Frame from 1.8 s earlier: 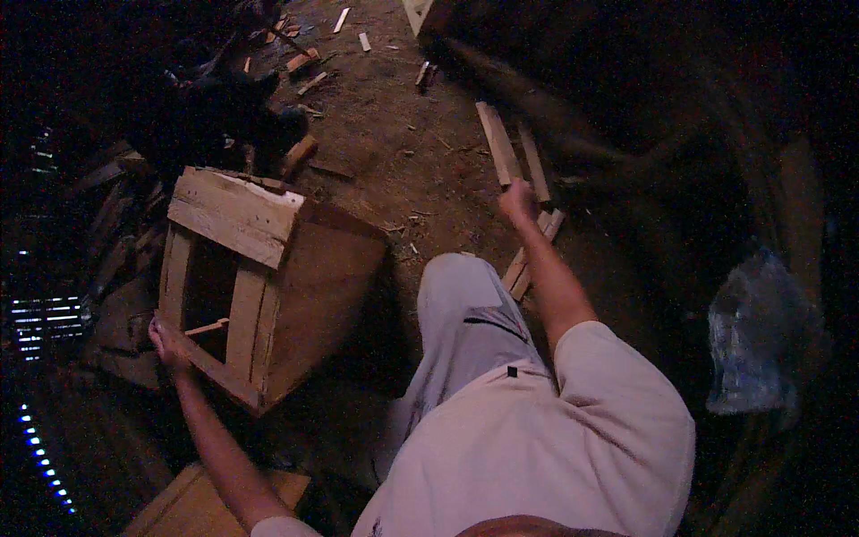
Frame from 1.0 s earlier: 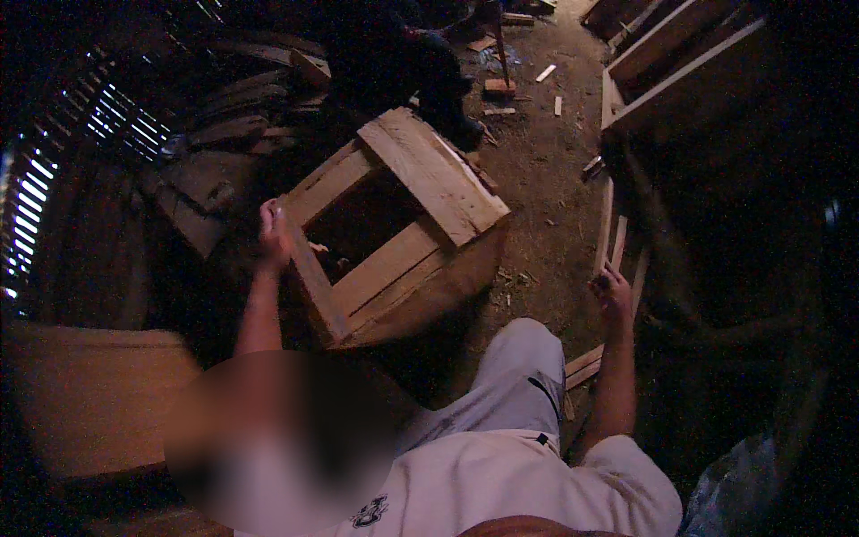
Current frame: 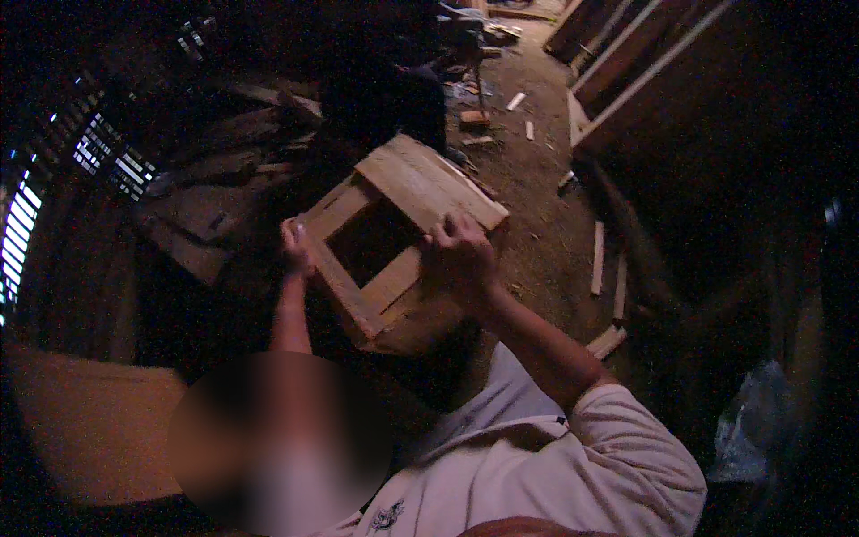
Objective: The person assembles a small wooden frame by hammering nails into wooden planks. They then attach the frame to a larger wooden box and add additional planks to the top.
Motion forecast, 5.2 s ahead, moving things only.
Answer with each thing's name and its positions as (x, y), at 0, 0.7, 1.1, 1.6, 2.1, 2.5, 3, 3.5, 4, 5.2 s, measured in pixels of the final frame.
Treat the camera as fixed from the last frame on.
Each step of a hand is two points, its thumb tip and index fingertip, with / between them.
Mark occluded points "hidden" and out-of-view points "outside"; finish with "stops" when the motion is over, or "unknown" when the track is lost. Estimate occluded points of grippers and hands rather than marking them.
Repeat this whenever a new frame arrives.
wide wooden plank: (404, 199) (366, 201) stops
pale tapered wooden slat: (597, 258) (597, 258) (569, 244) (549, 244) (466, 237) (315, 230) (350, 207) (340, 211) stops
narrow pale wooden slat: (620, 286) (620, 286) (620, 286) (620, 286) (620, 286) (620, 286) (620, 286) (620, 286) (583, 270) (281, 265)
left hand: (281, 221)/(284, 216) (232, 244)/(228, 228) (252, 241)/(253, 234) (265, 229)/(264, 223) (279, 219)/(276, 215) (282, 223)/(280, 217) (279, 228)/(276, 218) (221, 223)/(225, 216) (204, 252)/(200, 234) (274, 224)/(271, 218)
right hand: (430, 240)/(438, 234) (514, 237)/(529, 228) (566, 277)/(580, 266) (554, 269)/(549, 269) (453, 240)/(422, 206) (387, 260)/(374, 238) (348, 217)/(354, 215) (529, 248)/(534, 240) (575, 301)/(586, 298) (363, 312)/(353, 283)

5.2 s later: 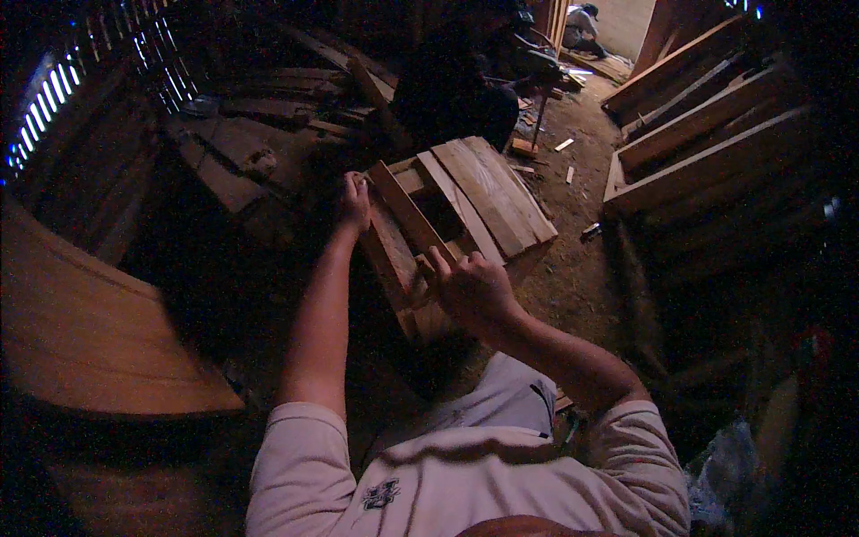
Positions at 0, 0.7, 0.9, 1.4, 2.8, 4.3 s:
narrow pale wooden slat: (412, 217) (433, 194) (435, 170) (384, 188) stops
brownish wooden slat: hidden hidden hidden (530, 384) (342, 207) (365, 191)
left hand: (363, 181)/(359, 174) (355, 182)/(355, 179) (330, 165)/(330, 159) (263, 151)/(264, 145) (322, 175)/(318, 169) (287, 179)/(289, 175)
right hand: (444, 286)/(443, 258) (435, 228)/(422, 204) (427, 209)/(431, 176) (513, 387)/(515, 392) (380, 242)/(369, 221) (539, 378)/(549, 385)

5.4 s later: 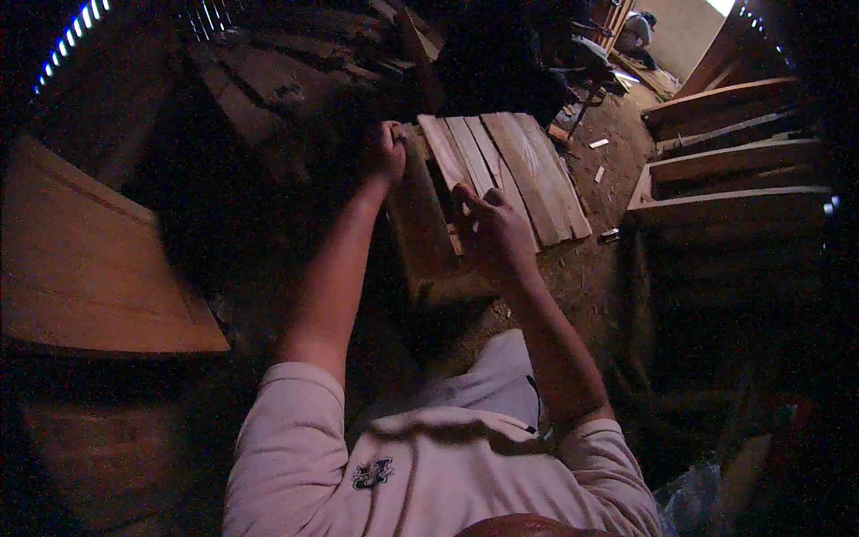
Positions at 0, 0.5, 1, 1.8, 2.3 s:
left hand: (399, 133)/(395, 124) (400, 131)/(396, 126) (398, 131)/(397, 128) (403, 133)/(405, 124) (428, 143)/(410, 120)

